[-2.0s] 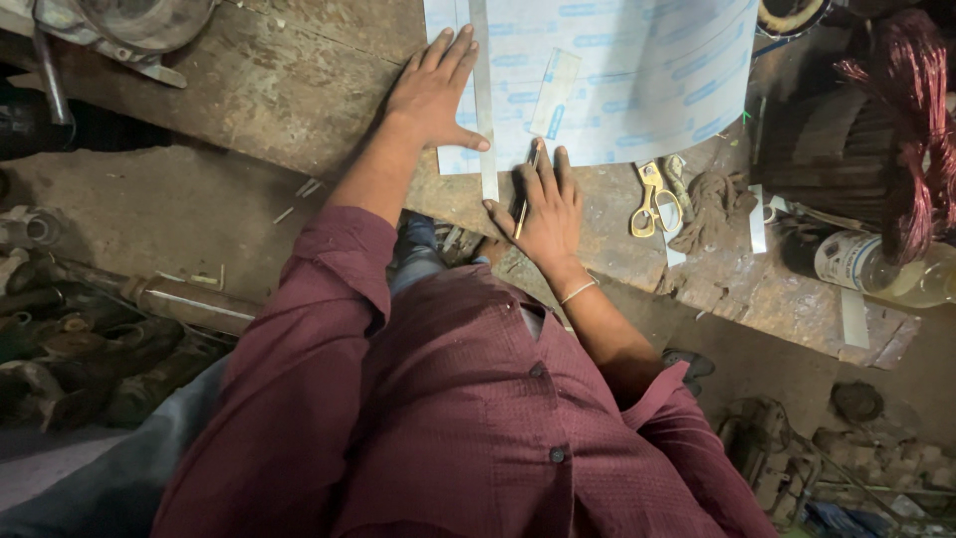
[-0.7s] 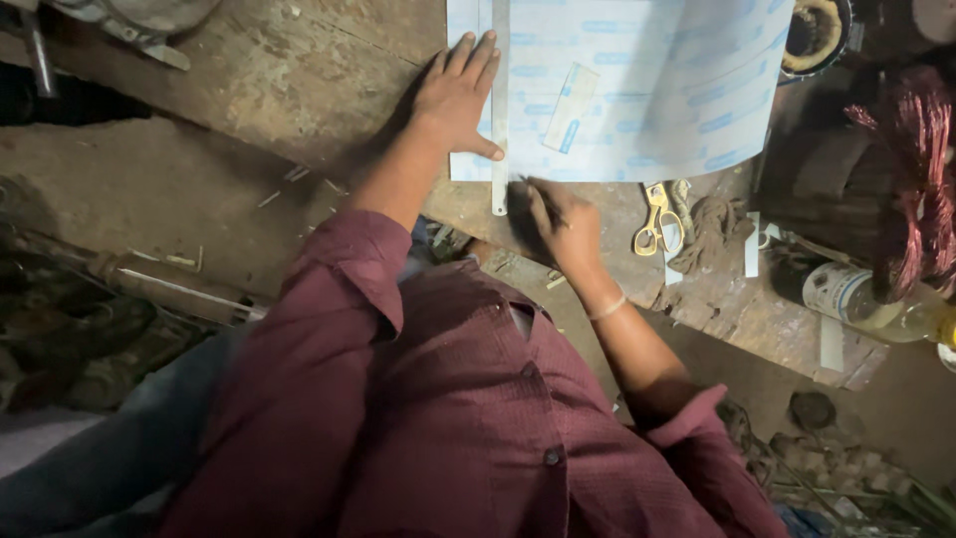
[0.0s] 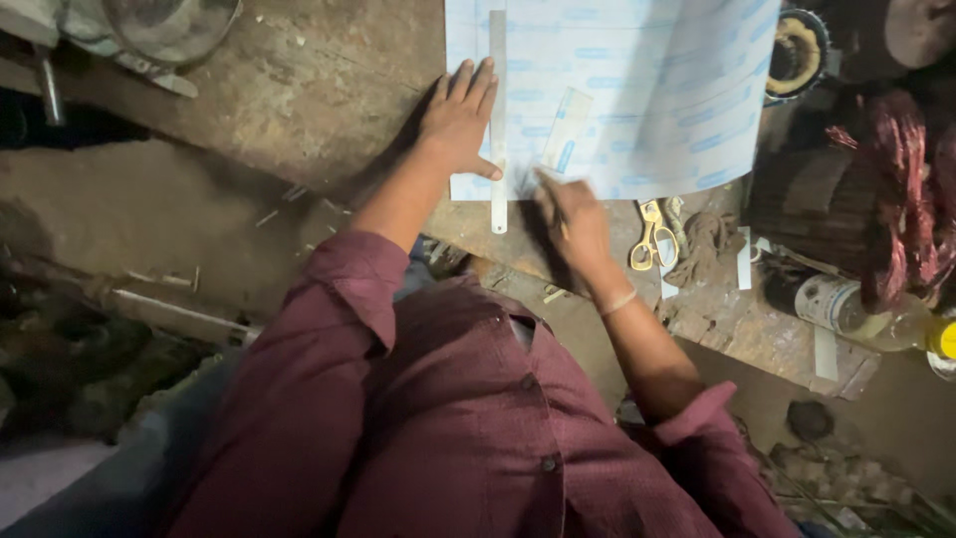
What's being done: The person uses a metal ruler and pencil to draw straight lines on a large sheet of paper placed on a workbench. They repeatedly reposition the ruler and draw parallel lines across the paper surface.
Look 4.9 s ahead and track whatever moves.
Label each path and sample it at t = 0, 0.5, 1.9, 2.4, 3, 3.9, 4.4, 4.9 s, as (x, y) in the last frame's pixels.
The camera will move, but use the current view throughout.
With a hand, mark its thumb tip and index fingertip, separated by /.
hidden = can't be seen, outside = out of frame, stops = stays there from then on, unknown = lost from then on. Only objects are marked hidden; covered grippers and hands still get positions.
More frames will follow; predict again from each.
metal ruler: (497, 123) (431, 122) (423, 141) stops
pencil: (554, 209) (547, 244) (561, 229) (567, 159) (543, 209) (551, 191) (538, 145) (564, 162)
large white paper sheet with blue print: (609, 69) (609, 69) (609, 69) (612, 94) (610, 121) (603, 110) stops
small rectangular paper template: (568, 130) (525, 205) (523, 211) (520, 165) (511, 153) (510, 147) (507, 142) (505, 66)
left hand: (494, 178)/(492, 75) (504, 209)/(513, 179) (518, 225)/(529, 187) (513, 177)/(525, 138) (502, 159)/(508, 115) (500, 154)/(506, 113) (498, 157)/(507, 113) (495, 71)/(502, 29)
right hand: (540, 198)/(538, 173) (536, 246)/(535, 227) (547, 216)/(551, 209) (564, 154)/(562, 126) (532, 202)/(531, 183) (546, 180)/(546, 165) (531, 146)/(534, 132) (556, 148)/(554, 140)

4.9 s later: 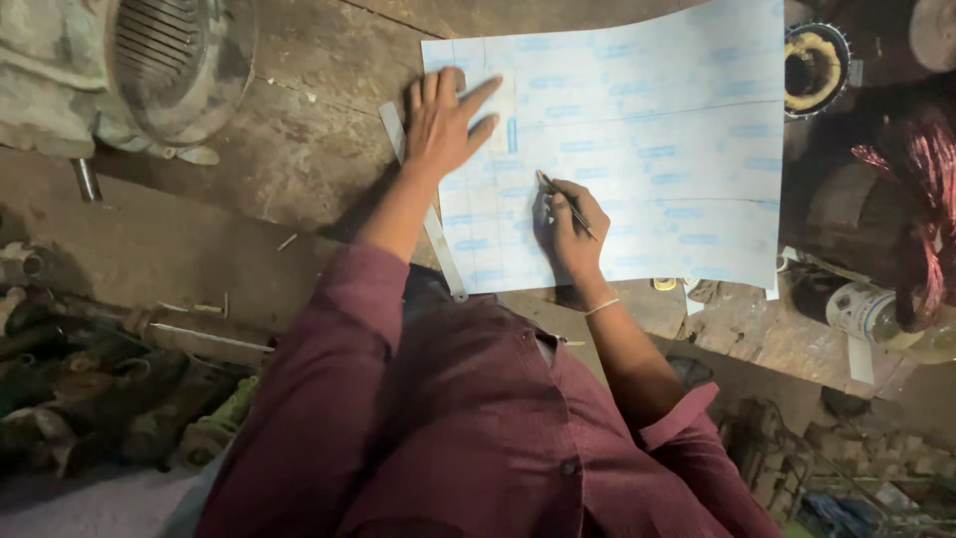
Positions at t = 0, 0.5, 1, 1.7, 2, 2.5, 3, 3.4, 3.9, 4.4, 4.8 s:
metal ruler: (423, 202) (423, 202) (423, 202) (423, 202) (433, 204) (509, 136) (510, 123) stops
pencil: (568, 206) (568, 197) (543, 75) (542, 131) (555, 231) (552, 225) (550, 218) (551, 217) (551, 217) (558, 214) (536, 186)
small rectangular paper template: (503, 115) (504, 85) (501, 73) (554, 65) (584, 108) stops
left hand: (494, 121)/(498, 80) (493, 82)/(498, 38) (493, 74)/(497, 29) (456, 114)/(452, 65) (451, 237)/(433, 186) (510, 166)/(501, 88) (502, 170)/(501, 74) stops
right hand: (559, 194)/(557, 184) (559, 184)/(557, 176) (532, 65)/(534, 51) (537, 128)/(533, 96) (541, 232)/(543, 207) (518, 238)/(542, 205) (516, 235)/(542, 203) (517, 233)/(543, 201) (516, 232)/(542, 200) (544, 210)/(546, 192) (528, 183)/(527, 168)

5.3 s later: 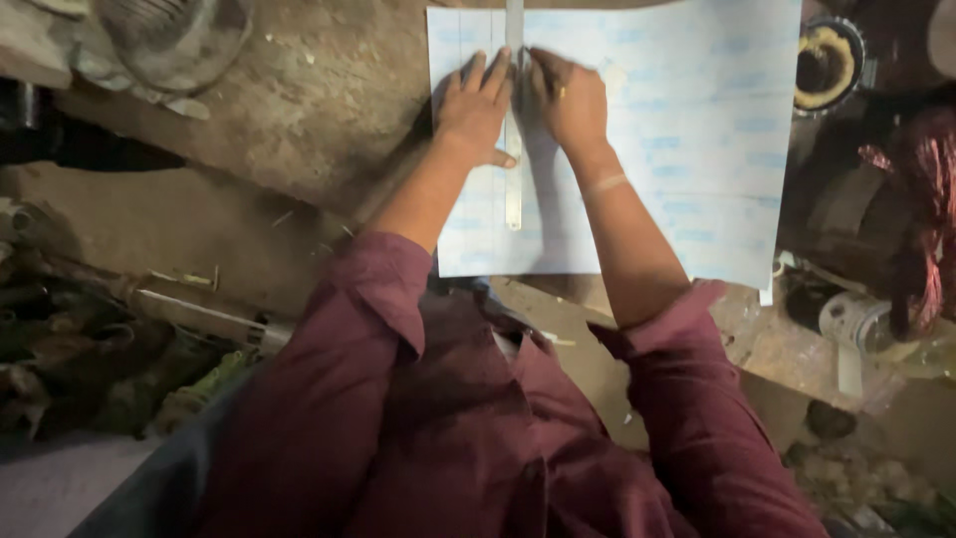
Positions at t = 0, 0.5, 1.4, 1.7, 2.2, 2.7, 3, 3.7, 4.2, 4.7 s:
metal ruler: (514, 115) (518, 195) (516, 211) (516, 209) (516, 207) (514, 202) (511, 201) (517, 196) (502, 208) (469, 222)
pencil: (545, 72) (570, 281) (561, 280) (560, 278) (562, 276) (551, 252) (542, 319) (549, 319) (587, 155) (552, 320)
large white paper sheet with blue print: (609, 143) (609, 143) (609, 143) (609, 143) (609, 143) (609, 143) (609, 143) (609, 143) (598, 136) (591, 119)
small rectangular paper template: (608, 87) (608, 87) (608, 87) (608, 87) (608, 87) (608, 87) (608, 87) (608, 87) (581, 115) (527, 269)
left hand: (507, 171)/(509, 77) (508, 240)/(513, 146) (508, 258)/(510, 163) (508, 258)/(509, 163) (511, 259)/(508, 160) (509, 257)/(508, 159) (507, 251)/(508, 156) (511, 252)/(511, 155) (535, 276)/(555, 238) (510, 275)/(521, 245)
right hand: (533, 67)/(534, 54) (541, 287)/(563, 254) (515, 308)/(554, 257) (516, 305)/(555, 256) (519, 304)/(555, 256) (542, 246)/(543, 234) (533, 312)/(531, 295) (536, 319)/(534, 303) (582, 160)/(579, 140) (556, 325)/(541, 308)

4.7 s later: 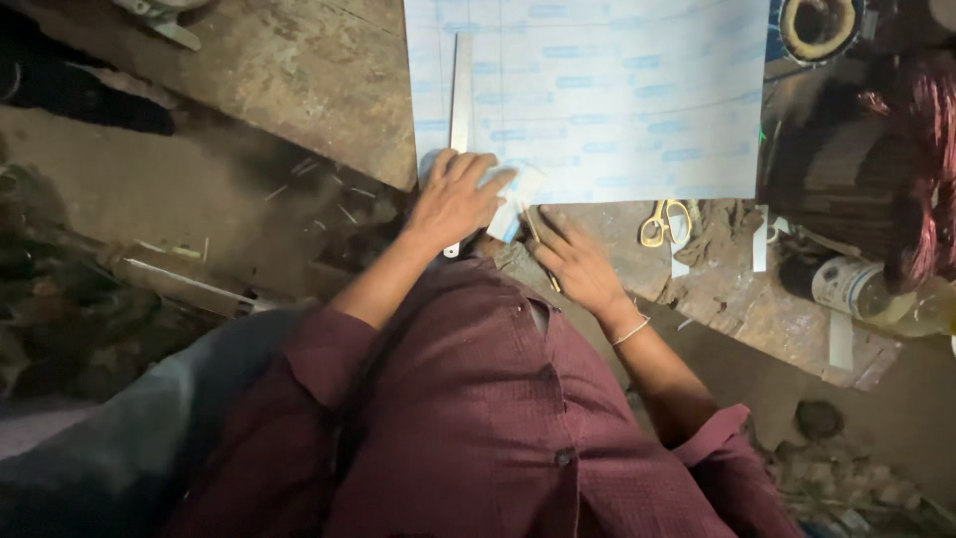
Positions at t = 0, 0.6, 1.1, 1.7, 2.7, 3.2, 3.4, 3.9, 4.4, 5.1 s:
metal ruler: (459, 145) (454, 150) (450, 142) (450, 142) (459, 135) (457, 110) (458, 105) (458, 105) (449, 71) outside
pencil: (541, 250) (560, 245) (560, 240) (557, 239) (569, 175) (574, 164) (575, 157) (557, 65) (563, 85) (572, 90)
small rectangular paper template: (515, 205) (512, 221) (511, 214) (511, 211) (522, 104) (518, 77) (519, 77) (516, 64) (514, 34) outside
left hand: (498, 204)/(511, 170) (509, 236)/(505, 197) (508, 230)/(503, 192) (508, 227)/(503, 189) (516, 118)/(513, 75) (513, 94)/(508, 49) (514, 92)/(510, 48) (511, 88)/(509, 40) (508, 55)/(506, 3) outside
right hand: (544, 255)/(530, 238) (545, 245)/(549, 219) (551, 240)/(553, 218) (549, 236)/(554, 222) (565, 168)/(566, 159) (570, 157)/(571, 147) (569, 148)/(571, 138) (548, 64)/(548, 51) (560, 76)/(561, 65) (566, 80)/(565, 72)

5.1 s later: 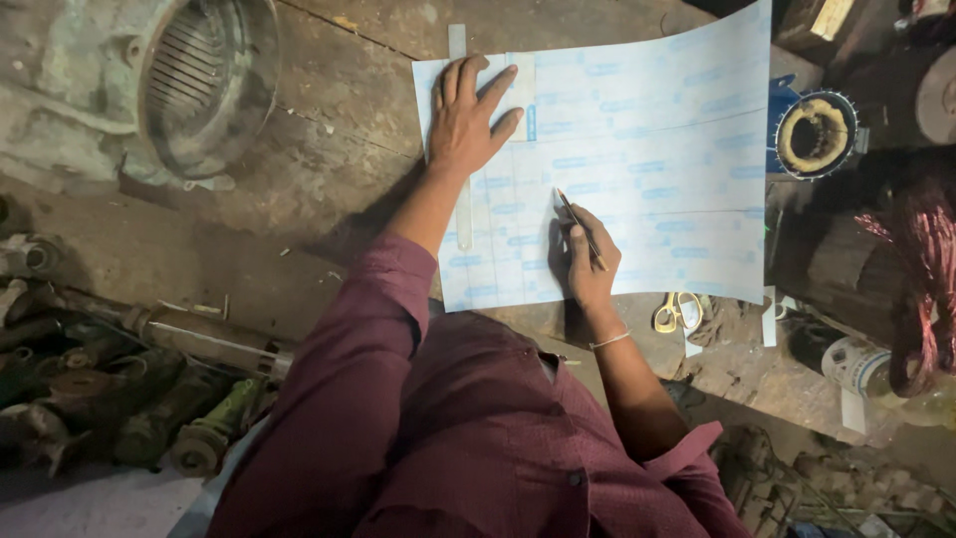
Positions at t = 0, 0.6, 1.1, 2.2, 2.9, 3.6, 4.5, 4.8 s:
metal ruler: (462, 139) (460, 137) (466, 137) (534, 153) stops
pencil: (581, 230) (557, 93) (554, 165) (561, 241) (563, 239) (564, 239) (573, 199) (568, 201)
small rectangular paper template: (521, 99) (518, 102) (565, 100) (624, 161) stops
left hand: (518, 113)/(512, 68) (515, 115)/(509, 67) (460, 112)/(469, 71) (522, 200)/(525, 104) stops
right hand: (575, 226)/(575, 209) (545, 87)/(545, 75) (547, 172)/(543, 141) (536, 253)/(548, 232) (537, 252)/(549, 232) (538, 252)/(549, 232) (557, 206)/(563, 183) (539, 218)/(563, 182)

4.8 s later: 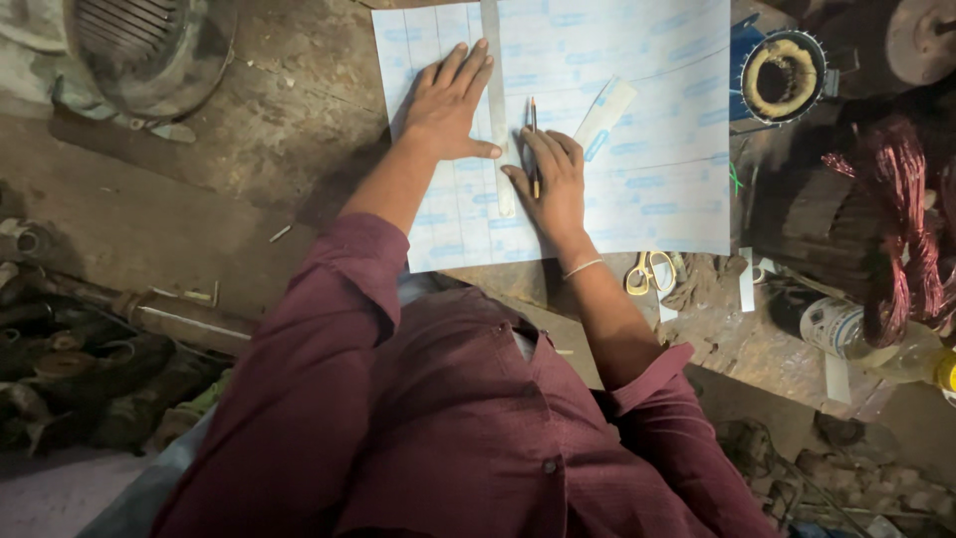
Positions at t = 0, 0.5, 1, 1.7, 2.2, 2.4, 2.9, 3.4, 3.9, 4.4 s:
metal ruler: (497, 106) (497, 106) (492, 101) (506, 207) (505, 205) (504, 205) (504, 204) (501, 193) (503, 195) (489, 182)
pencil: (535, 148) (528, 135) (507, 17) (545, 276) (545, 272) (547, 271) (547, 271) (534, 265) (522, 172) (595, 167)
left hand: (496, 157)/(487, 56) (493, 158)/(487, 55) (489, 158)/(478, 65) (506, 254)/(496, 162) (502, 252)/(492, 157) (502, 251)/(492, 158) (502, 250)/(493, 157) (498, 244)/(491, 153) (499, 243)/(494, 154) (513, 253)/(525, 210)
right hand: (506, 168)/(528, 127) (526, 132)/(524, 121) (500, 17)/outside (512, 300)/(535, 271) (512, 296)/(534, 266) (515, 294)/(535, 267) (515, 295)/(535, 268) (531, 275)/(527, 246) (518, 187)/(516, 155) (578, 190)/(585, 172)

